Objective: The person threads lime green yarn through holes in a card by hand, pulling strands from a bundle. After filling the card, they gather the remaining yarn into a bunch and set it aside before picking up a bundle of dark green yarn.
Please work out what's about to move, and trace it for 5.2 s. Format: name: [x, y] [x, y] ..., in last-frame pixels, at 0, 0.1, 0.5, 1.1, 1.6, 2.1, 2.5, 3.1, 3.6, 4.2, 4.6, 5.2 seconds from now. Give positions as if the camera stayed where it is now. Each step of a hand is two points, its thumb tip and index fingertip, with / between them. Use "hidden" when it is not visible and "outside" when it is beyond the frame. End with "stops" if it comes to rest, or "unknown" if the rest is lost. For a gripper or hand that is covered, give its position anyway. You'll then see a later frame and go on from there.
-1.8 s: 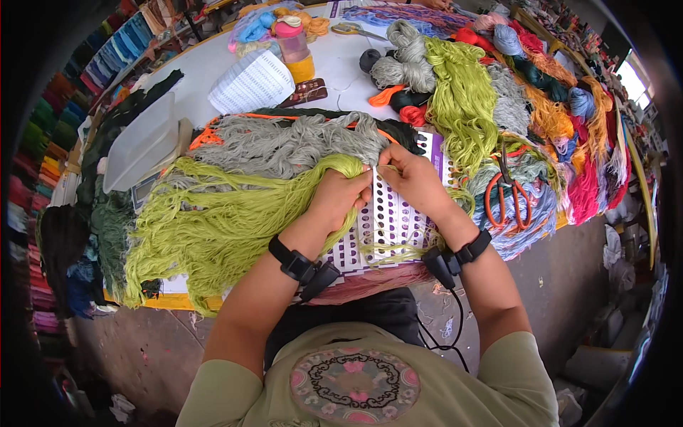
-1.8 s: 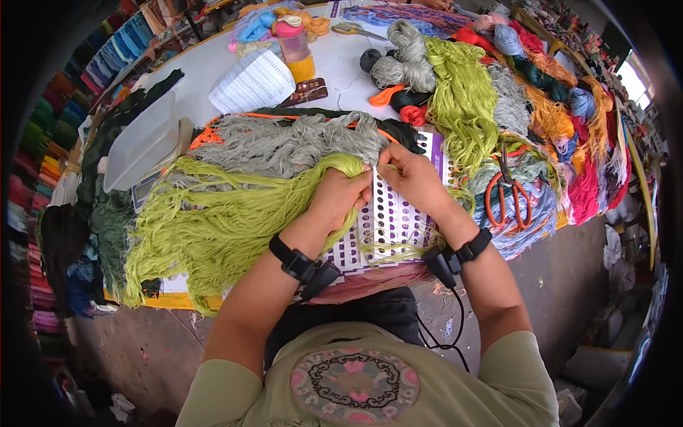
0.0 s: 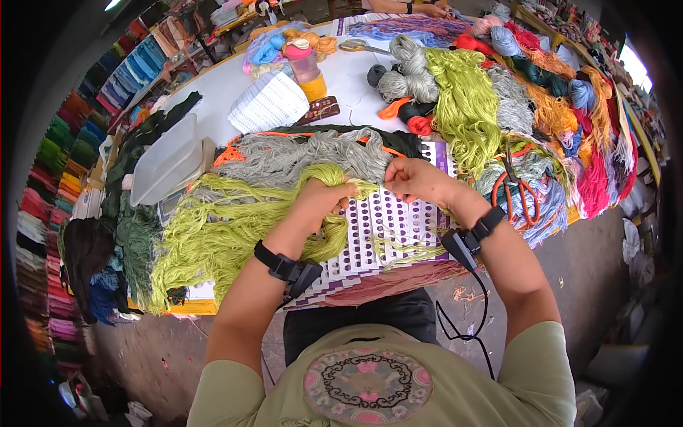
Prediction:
lime green yarn bundle: [315, 174] [315, 174] [318, 173] [327, 171] [340, 177] [307, 230] [212, 223] [294, 225] [313, 226] [308, 208] [290, 213] [312, 220]
lime green yarn strands: [406, 248] [406, 248] [407, 248] [407, 248] [413, 247] [388, 199] [288, 176] hidden hidden hidden hidden hidden
left hand: [353, 180]/[355, 188] [355, 182]/[356, 190] [361, 180]/[361, 185] [368, 179]/[376, 180] [390, 195]/[395, 199] [307, 174]/[306, 185] [165, 164]/[167, 169] [309, 177]/[319, 184] [314, 171]/[323, 166] [322, 146]/[326, 147] [267, 160]/[277, 162] [315, 167]/[323, 168]

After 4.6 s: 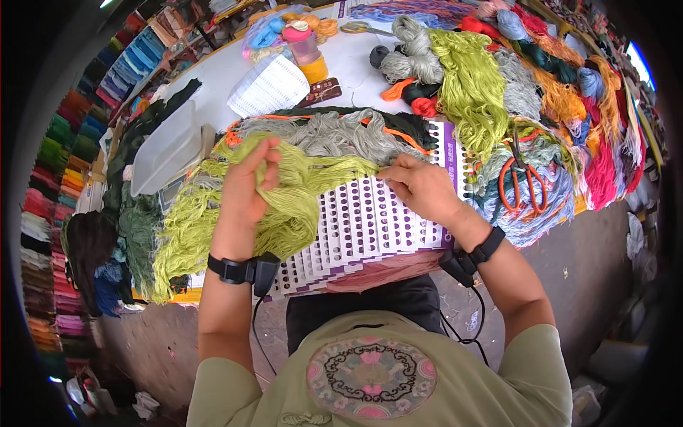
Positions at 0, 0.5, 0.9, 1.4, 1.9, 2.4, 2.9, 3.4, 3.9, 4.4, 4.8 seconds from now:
lime green yarn bundle: [290, 197] [313, 205] [326, 153] [330, 154] [324, 157] [326, 158] [339, 166] [315, 169] [251, 205] [315, 181] [312, 194]
white and purple punched card: [384, 217] [383, 218] [387, 215] [385, 218] [386, 218] [387, 219] [390, 220] [386, 219] [389, 218] [393, 234] [393, 234]
left hand: [265, 144]/[276, 146] [315, 150]/[323, 150] [369, 166]/[365, 172] [355, 176]/[340, 175] [347, 167]/[352, 167] [345, 172]/[353, 169] [366, 178]/[371, 175] [334, 183]/[334, 171] [234, 134]/[256, 144] [307, 128]/[352, 121] [305, 142]/[346, 137]
right hand: [394, 184]/[386, 178] [386, 184]/[384, 179] [387, 182]/[391, 176] [384, 185]/[388, 180] [386, 184]/[388, 179] [386, 184]/[389, 179] [388, 182]/[391, 178] [388, 183]/[391, 179] [388, 185]/[388, 179] [341, 165]/[334, 157] [342, 171]/[338, 166]

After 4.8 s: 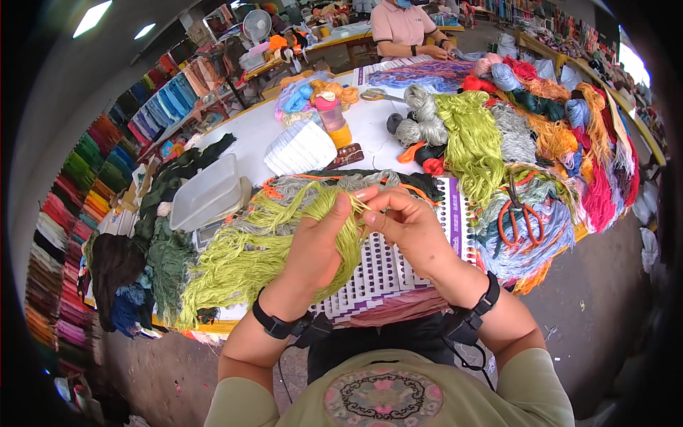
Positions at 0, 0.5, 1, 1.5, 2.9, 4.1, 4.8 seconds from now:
lime green yarn bundle: [345, 233] [343, 239] [339, 216] [356, 231] [358, 231] [301, 244] [351, 215]
lime green yarn strands: hidden hidden hidden [385, 208] [388, 207] [472, 281] [431, 282]
left hand: [342, 192]/[370, 190] [345, 197]/[369, 194] [364, 208]/[375, 194] [339, 193]/[378, 195] [351, 198]/[381, 195] [303, 185]/[316, 181] [411, 225]/[405, 227]
right hand: [367, 216]/[364, 212] [390, 201]/[385, 206] [370, 215]/[364, 218] [376, 219]/[369, 219] [376, 220]/[368, 218] [506, 194]/[501, 184] [417, 209]/[420, 213]

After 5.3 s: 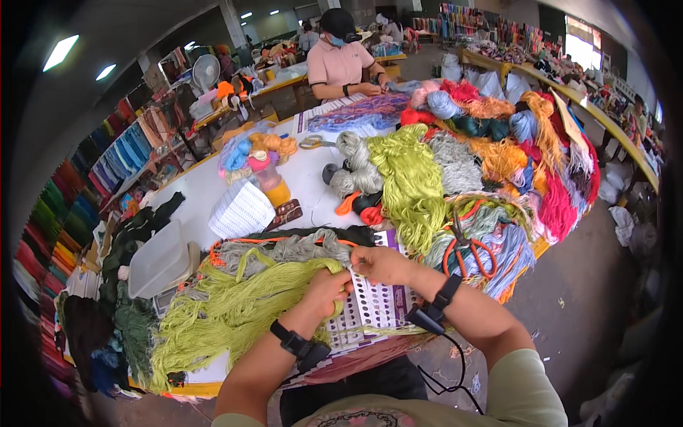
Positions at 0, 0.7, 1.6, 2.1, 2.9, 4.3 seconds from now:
lime green yarn bundle: [299, 278] [288, 269] [302, 275] [216, 306] [285, 305] [292, 303]
white and purple punched card: [364, 299] [368, 299] [355, 311] [370, 300] [338, 330] [338, 330]
lime green yarn strands: [379, 331] [383, 332] [382, 291] [270, 275] hidden hidden
left hand: [352, 274]/[352, 277] [312, 264]/[318, 274] [334, 279]/[329, 278] [165, 259]/[170, 268] [272, 269]/[302, 258] [264, 272]/[309, 265]
right hand: [357, 267]/[358, 266] [359, 264]/[362, 265] [351, 280]/[356, 278] [360, 261]/[362, 262] [305, 283]/[301, 281] [306, 291]/[305, 293]

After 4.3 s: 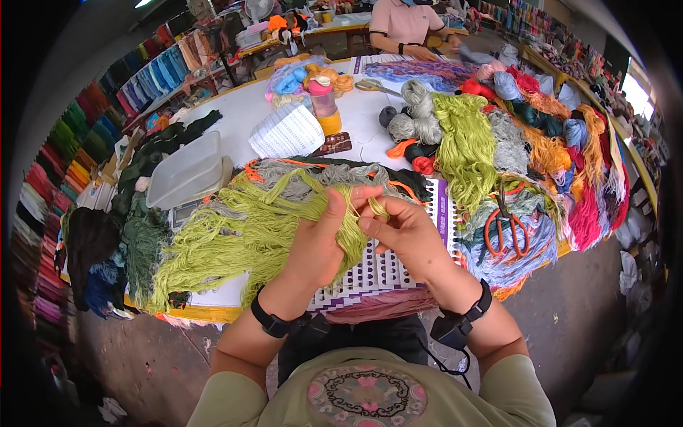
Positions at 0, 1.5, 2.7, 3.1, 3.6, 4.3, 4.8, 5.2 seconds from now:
lime green yarn bundle: [347, 230] [349, 227] [237, 243] [316, 240] [349, 173] [357, 196] [359, 196] [361, 187]
lime green yarn strands: [377, 208] [386, 195] [482, 269] [471, 270] [430, 259] [437, 262] [436, 260] [393, 206]
left hand: [329, 188]/[374, 193] [336, 188]/[366, 191] [161, 189]/[157, 194] [364, 200]/[361, 207] [396, 167]/[395, 168] [415, 213]/[410, 220] [412, 217]/[411, 220] [375, 196]/[376, 201]
right hand: [364, 220]/[360, 222] [394, 200]/[386, 201] [596, 253]/[593, 252] [459, 208]/[455, 214] [428, 203]/[429, 214] [422, 205]/[421, 212] [415, 212]/[419, 212] [416, 219]/[416, 217]

